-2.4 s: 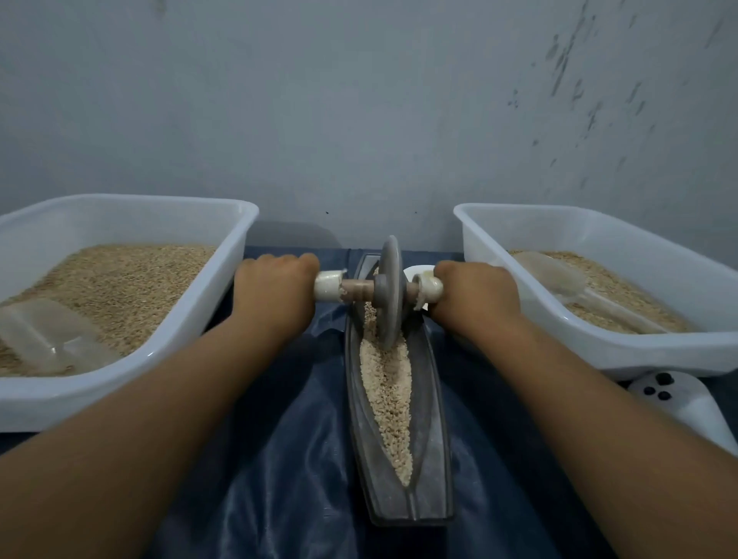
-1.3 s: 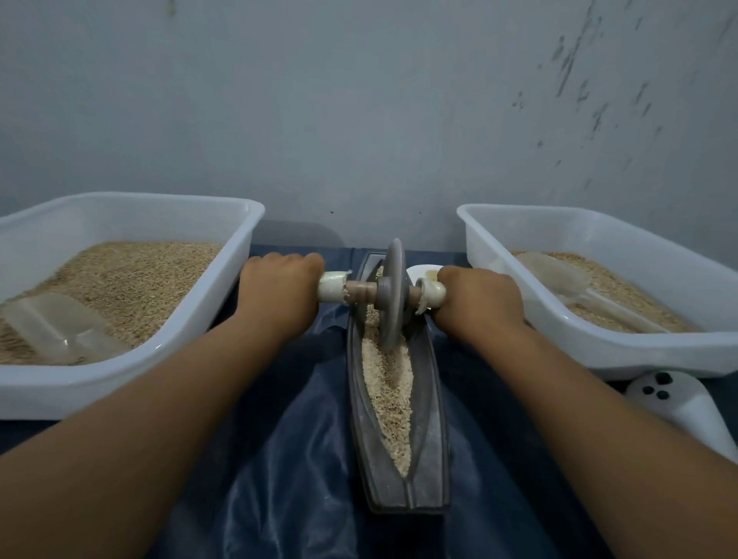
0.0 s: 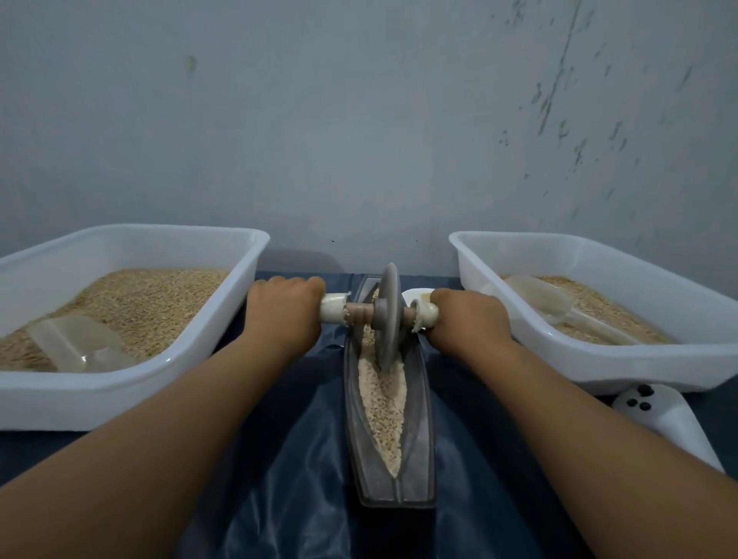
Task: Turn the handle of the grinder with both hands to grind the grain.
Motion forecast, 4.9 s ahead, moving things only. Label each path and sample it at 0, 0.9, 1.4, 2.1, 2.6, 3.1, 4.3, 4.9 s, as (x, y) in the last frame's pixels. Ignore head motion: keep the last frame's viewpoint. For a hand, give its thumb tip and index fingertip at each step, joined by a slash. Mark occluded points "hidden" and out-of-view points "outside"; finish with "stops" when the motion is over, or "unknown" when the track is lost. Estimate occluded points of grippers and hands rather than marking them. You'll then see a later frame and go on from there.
metal grinding wheel with two-sided handle: (389, 315) (391, 370) (379, 314) (390, 365) (386, 314) (391, 354) (393, 351) (389, 327)
left hand: (312, 310)/(313, 303) (284, 365)/(282, 367) (312, 313)/(311, 306) (293, 363)/(291, 360) (311, 316)/(312, 309) (303, 349)/(304, 344) (309, 341)/(309, 339) (312, 323)/(315, 317)
right hand: (426, 322)/(436, 316) (458, 373)/(468, 370) (430, 319)/(437, 313) (459, 371)/(469, 369) (433, 324)/(440, 318) (450, 360)/(449, 354) (448, 357)/(448, 349) (441, 334)/(438, 331)

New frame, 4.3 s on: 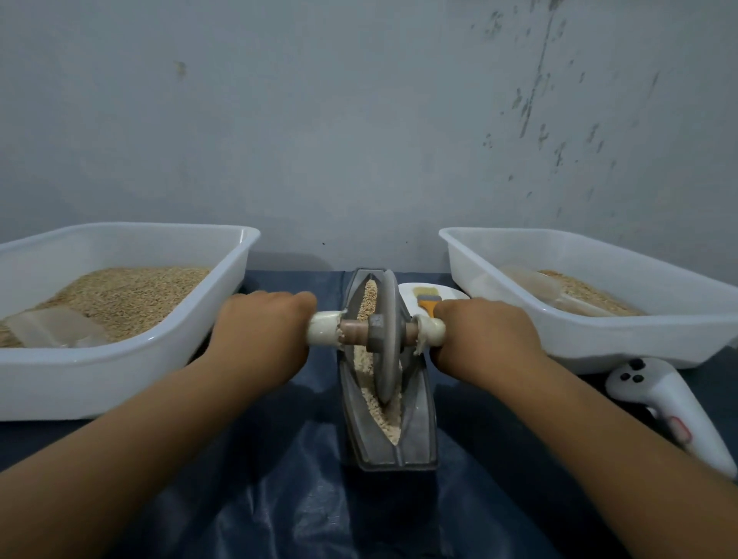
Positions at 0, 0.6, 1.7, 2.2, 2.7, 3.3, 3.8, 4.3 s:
metal grinding wheel with two-sided handle: (387, 333) (383, 312) (380, 313) (387, 346) (379, 309) (388, 344) (378, 306) (387, 348)
left hand: (302, 326)/(303, 322) (305, 311)/(308, 303) (309, 312)/(308, 306) (295, 360)/(296, 346) (314, 307)/(313, 301) (308, 336)/(304, 329) (316, 308)/(312, 303) (304, 342)/(303, 335)
right hand: (443, 339)/(443, 331) (435, 319)/(431, 316) (431, 316)/(425, 308) (447, 348)/(447, 339) (426, 311)/(425, 304) (444, 349)/(444, 340) (423, 310)/(424, 302) (447, 361)/(452, 351)

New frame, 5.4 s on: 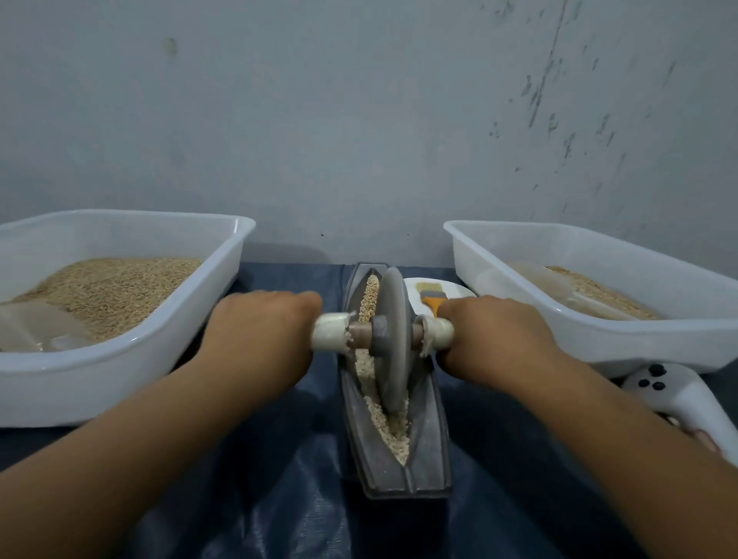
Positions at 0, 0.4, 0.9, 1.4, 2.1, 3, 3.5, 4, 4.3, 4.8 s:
metal grinding wheel with two-sided handle: (393, 337) (380, 294) (397, 356) (383, 291) (386, 329) (391, 355) (381, 286) (396, 347) (388, 334) (384, 295)
left hand: (307, 331)/(303, 325) (309, 294)/(312, 287) (278, 363)/(288, 349) (313, 289)/(318, 282) (307, 325)/(305, 319) (292, 352)/(287, 347) (314, 289)/(321, 282) (302, 337)/(298, 334) (309, 329)/(308, 325) (316, 298)/(321, 289)
right hand: (452, 344)/(449, 338) (428, 300)/(436, 294) (472, 372)/(484, 363) (431, 300)/(437, 296) (450, 336)/(443, 329) (467, 364)/(475, 355) (431, 293)/(433, 289) (459, 362)/(465, 353) (449, 341)/(448, 335) (433, 308)/(435, 303)

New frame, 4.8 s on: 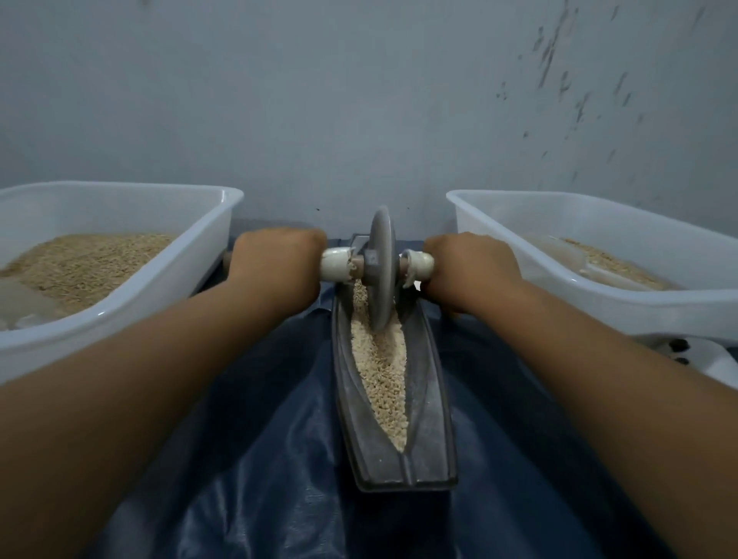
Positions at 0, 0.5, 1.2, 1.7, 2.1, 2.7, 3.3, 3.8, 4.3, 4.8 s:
metal grinding wheel with two-sided handle: (382, 267) (395, 328) (392, 302) (383, 295) (377, 267) (386, 312) (394, 300) (378, 297) (385, 286) (383, 300)
left hand: (308, 271)/(313, 261) (286, 320)/(287, 318) (312, 297)/(311, 284) (309, 297)/(306, 287) (314, 275)/(313, 263) (306, 308)/(304, 299) (312, 298)/(314, 283) (305, 304)/(304, 294) (313, 283)/(315, 272) (307, 301)/(307, 289)
right hand: (435, 281)/(438, 275) (467, 341)/(477, 331) (452, 318)/(451, 307) (448, 308)/(442, 300) (433, 274)/(438, 267) (457, 318)/(452, 311) (454, 314)/(447, 307) (444, 299)/(441, 293) (446, 301)/(442, 294) (449, 307)/(445, 300)

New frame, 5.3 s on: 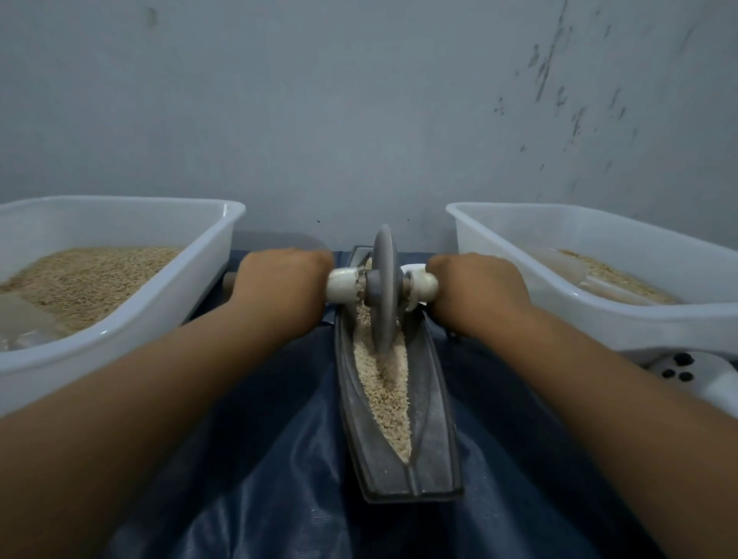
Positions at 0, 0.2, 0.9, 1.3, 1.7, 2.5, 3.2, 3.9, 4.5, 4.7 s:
metal grinding wheel with two-sided handle: (384, 288) (397, 331) (389, 269) (396, 345) (381, 302) (390, 344) (384, 307) (383, 272) (399, 354) (384, 315)
left hand: (321, 292)/(321, 279) (310, 323)/(309, 315) (320, 265)/(327, 257) (308, 347)/(307, 332) (315, 307)/(311, 295) (292, 365)/(296, 344) (318, 305)/(314, 294) (325, 272)/(324, 259) (283, 389)/(294, 346) (314, 315)/(303, 311)
right hand: (443, 299)/(443, 293) (464, 345)/(465, 335) (439, 284)/(437, 276) (475, 357)/(479, 345) (447, 304)/(442, 298) (467, 344)/(473, 332) (456, 316)/(445, 306) (443, 284)/(441, 278) (475, 359)/(491, 349) (453, 316)/(450, 309)

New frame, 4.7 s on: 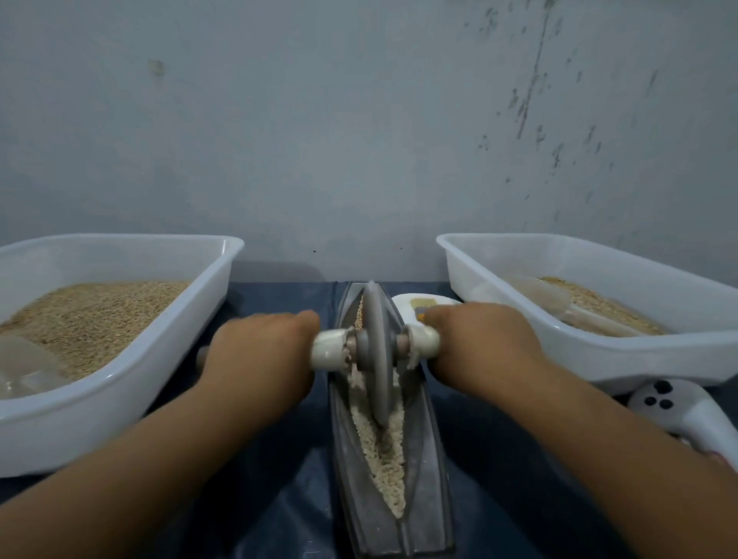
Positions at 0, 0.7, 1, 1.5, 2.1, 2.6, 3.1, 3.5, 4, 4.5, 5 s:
metal grinding wheel with two-sided handle: (377, 349) (389, 377) (384, 364) (377, 328) (377, 356) (373, 340) (387, 363) (375, 319) (384, 375) (377, 319) (386, 361)
left hand: (310, 350)/(299, 348) (295, 391)/(304, 371) (309, 360)/(308, 351) (313, 328)/(313, 318) (308, 356)/(302, 350) (304, 342)/(301, 336) (298, 362)/(294, 361) (307, 324)/(313, 313) (284, 379)/(290, 372) (307, 323)/(311, 315) (306, 352)/(306, 346)
right hand: (443, 349)/(440, 342) (465, 392)/(470, 382) (454, 373)/(451, 365) (437, 333)/(438, 328) (450, 360)/(445, 352) (440, 341)/(444, 335) (454, 379)/(457, 371) (437, 332)/(441, 321) (469, 387)/(474, 379) (435, 326)/(441, 318) (458, 375)/(466, 369)

